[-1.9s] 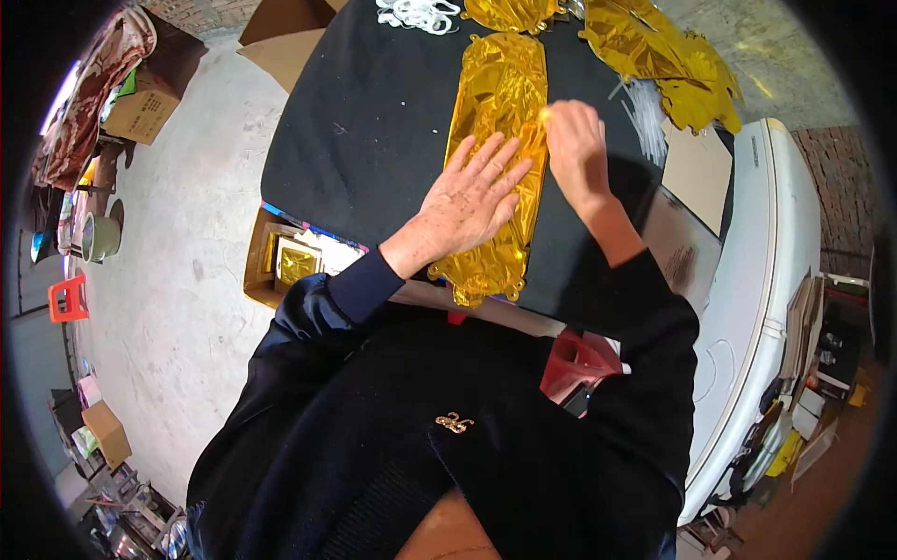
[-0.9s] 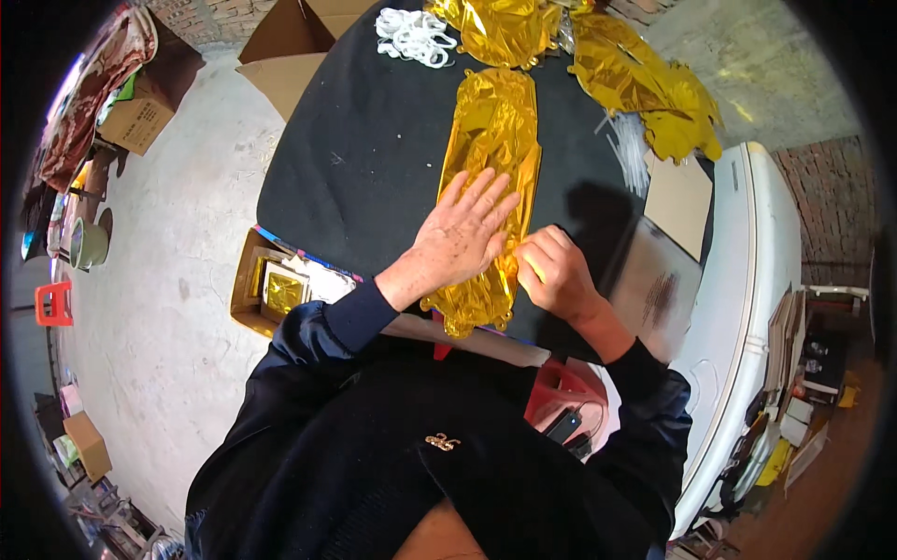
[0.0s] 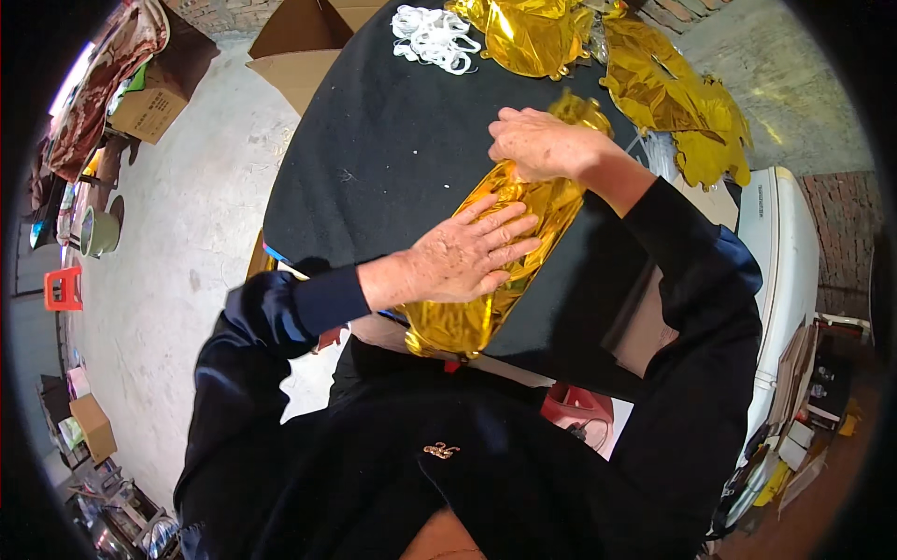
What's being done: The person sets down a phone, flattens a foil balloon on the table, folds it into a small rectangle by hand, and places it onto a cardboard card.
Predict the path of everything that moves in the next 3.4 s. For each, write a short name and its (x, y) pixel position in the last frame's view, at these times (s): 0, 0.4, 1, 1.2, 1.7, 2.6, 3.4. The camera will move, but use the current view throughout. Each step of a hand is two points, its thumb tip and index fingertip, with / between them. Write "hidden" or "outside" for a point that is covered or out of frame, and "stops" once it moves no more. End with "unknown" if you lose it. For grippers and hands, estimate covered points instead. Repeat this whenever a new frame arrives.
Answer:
gold foil balloon: (507, 231) (522, 212) (521, 237) stops
left hand: (504, 277)/(539, 240) (485, 252)/(545, 242) (550, 223)/(575, 191) (549, 223)/(572, 191) (546, 212)/(577, 184) (541, 216)/(569, 188) (545, 220)/(562, 197)
right hand: (514, 167)/(499, 160) (570, 215)/(565, 214) (549, 245)/(535, 241) (544, 271)/(536, 268) (547, 253)/(544, 234) (565, 152)/(558, 139) (509, 109)/(496, 96)

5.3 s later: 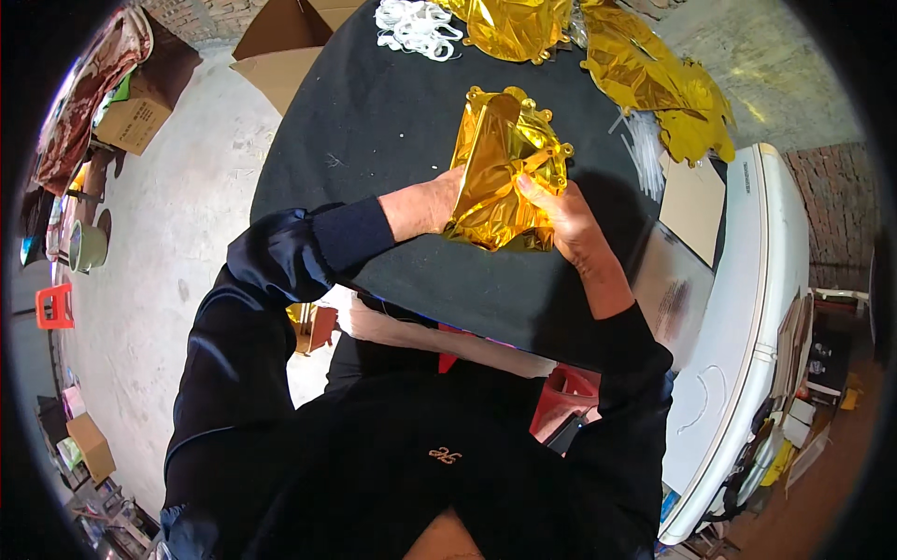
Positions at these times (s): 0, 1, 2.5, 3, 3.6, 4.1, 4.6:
left hand: (502, 164)/(537, 166) (462, 244)/(447, 230) (440, 220)/(433, 223) (483, 248)/(495, 194) (510, 261)/(512, 201) (507, 256)/(511, 201) (493, 245)/(505, 196)
right hand: (520, 177)/(509, 168) (519, 194)/(513, 183) (527, 249)/(535, 249) (525, 246)/(536, 250) (527, 243)/(535, 244) (528, 242)/(537, 225) (476, 294)/(509, 227)

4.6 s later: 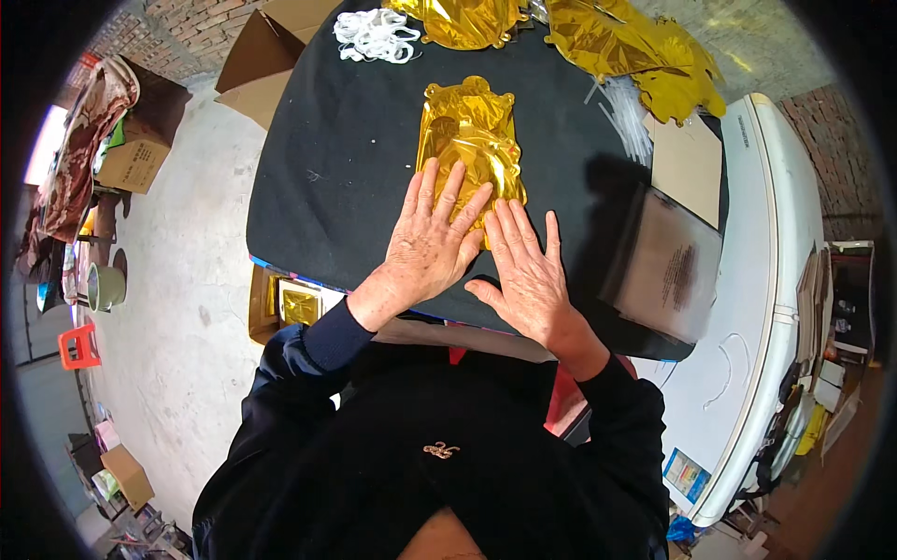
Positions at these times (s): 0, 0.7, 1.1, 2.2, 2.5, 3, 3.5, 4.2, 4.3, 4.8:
gold foil balloon: (469, 161) (468, 162) (476, 170) (470, 172) (465, 171) (484, 191) (505, 205) stops
left hand: (480, 235)/(485, 185) (487, 211)/(485, 165) (493, 213)/(489, 168) (497, 219)/(492, 171) (493, 220)/(491, 172) (473, 231)/(496, 184) (462, 213)/(475, 152) (488, 204)/(497, 159) stops
right hand: (470, 286)/(494, 215) (485, 240)/(493, 196) (453, 141)/(436, 121) (418, 142)/(423, 136) (415, 144)/(411, 135) (443, 130)/(445, 128) (529, 161)/(532, 155) (538, 168)/(546, 161) (536, 167)/(547, 161) (528, 184)/(533, 178)

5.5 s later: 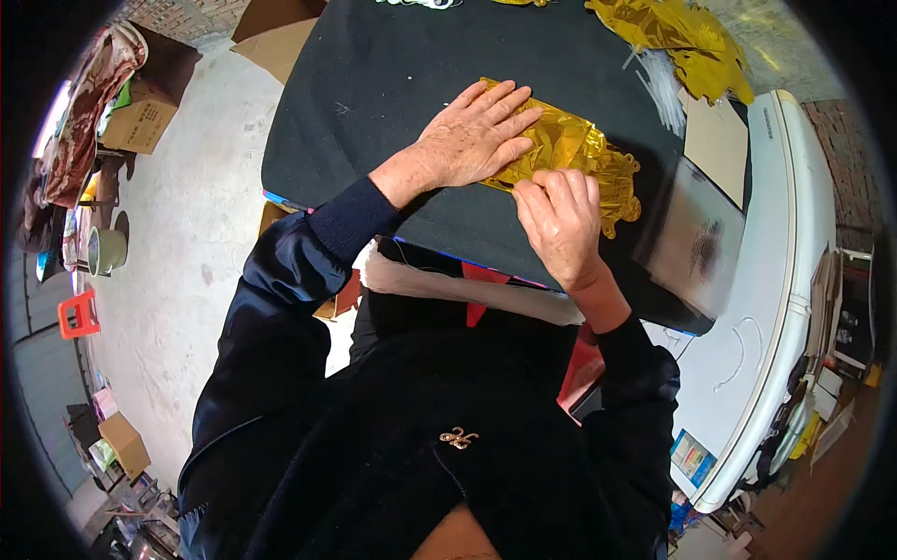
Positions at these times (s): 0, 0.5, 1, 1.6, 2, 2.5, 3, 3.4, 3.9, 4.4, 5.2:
right hand: (519, 196)/(521, 186) (520, 188)/(526, 181) (525, 183)/(531, 159) (525, 183)/(525, 163) (532, 189)/(528, 166) (520, 186)/(529, 180) (522, 178)/(536, 176) (526, 179)/(534, 170) (526, 178)/(536, 170) (532, 179)/(544, 177) (581, 158)/(592, 138)

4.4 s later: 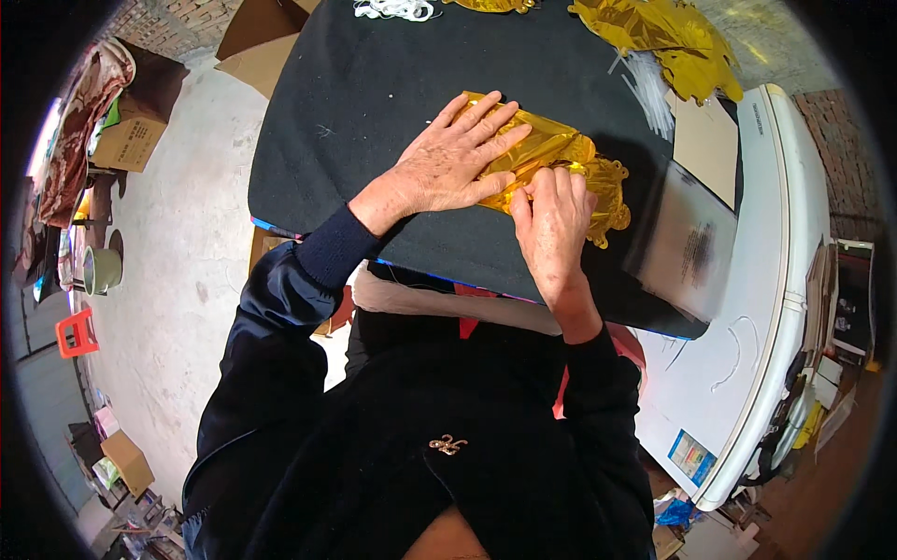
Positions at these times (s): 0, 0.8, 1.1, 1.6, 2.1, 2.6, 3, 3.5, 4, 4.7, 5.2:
gold foil balloon: (535, 167) (533, 162) (534, 164) (528, 184) (516, 215) (511, 220) (509, 225) (506, 230) (503, 234) stops
right hand: (519, 192)/(531, 190) (568, 169)/(578, 149) (537, 170)/(551, 126) (565, 155)/(574, 144) (560, 201)/(571, 199) (558, 217)/(568, 215) (586, 255)/(585, 235) (574, 310)/(571, 265) (548, 273)/(548, 237) (537, 264)/(523, 239) (536, 266)/(523, 238)

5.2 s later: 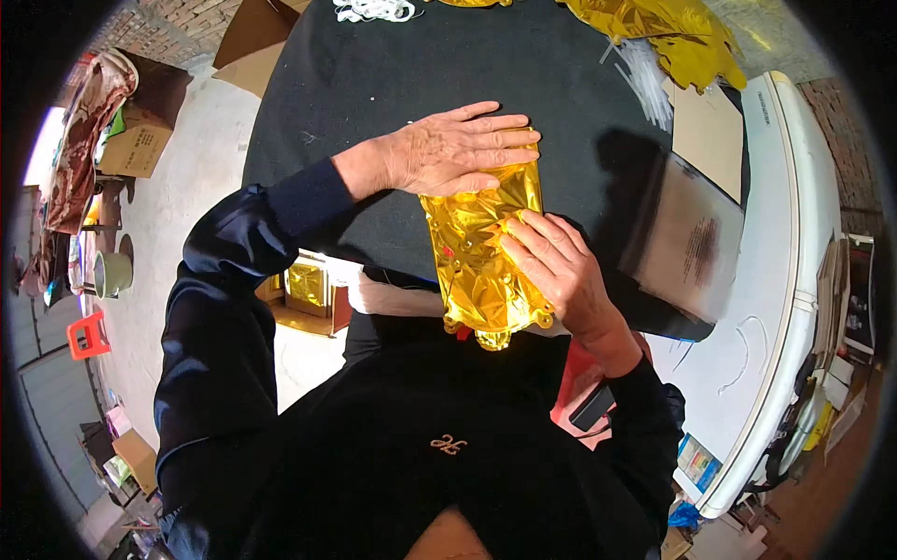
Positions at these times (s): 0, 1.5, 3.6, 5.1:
gold foil balloon: (485, 232) (498, 162) (502, 143) (506, 148)
left hand: (497, 186)/(534, 153) (445, 215)/(469, 180) (486, 160)/(465, 105) (519, 202)/(529, 153)
right hand: (526, 266)/(511, 238) (527, 218)/(527, 201) (539, 172)/(549, 173) (498, 191)/(540, 134)

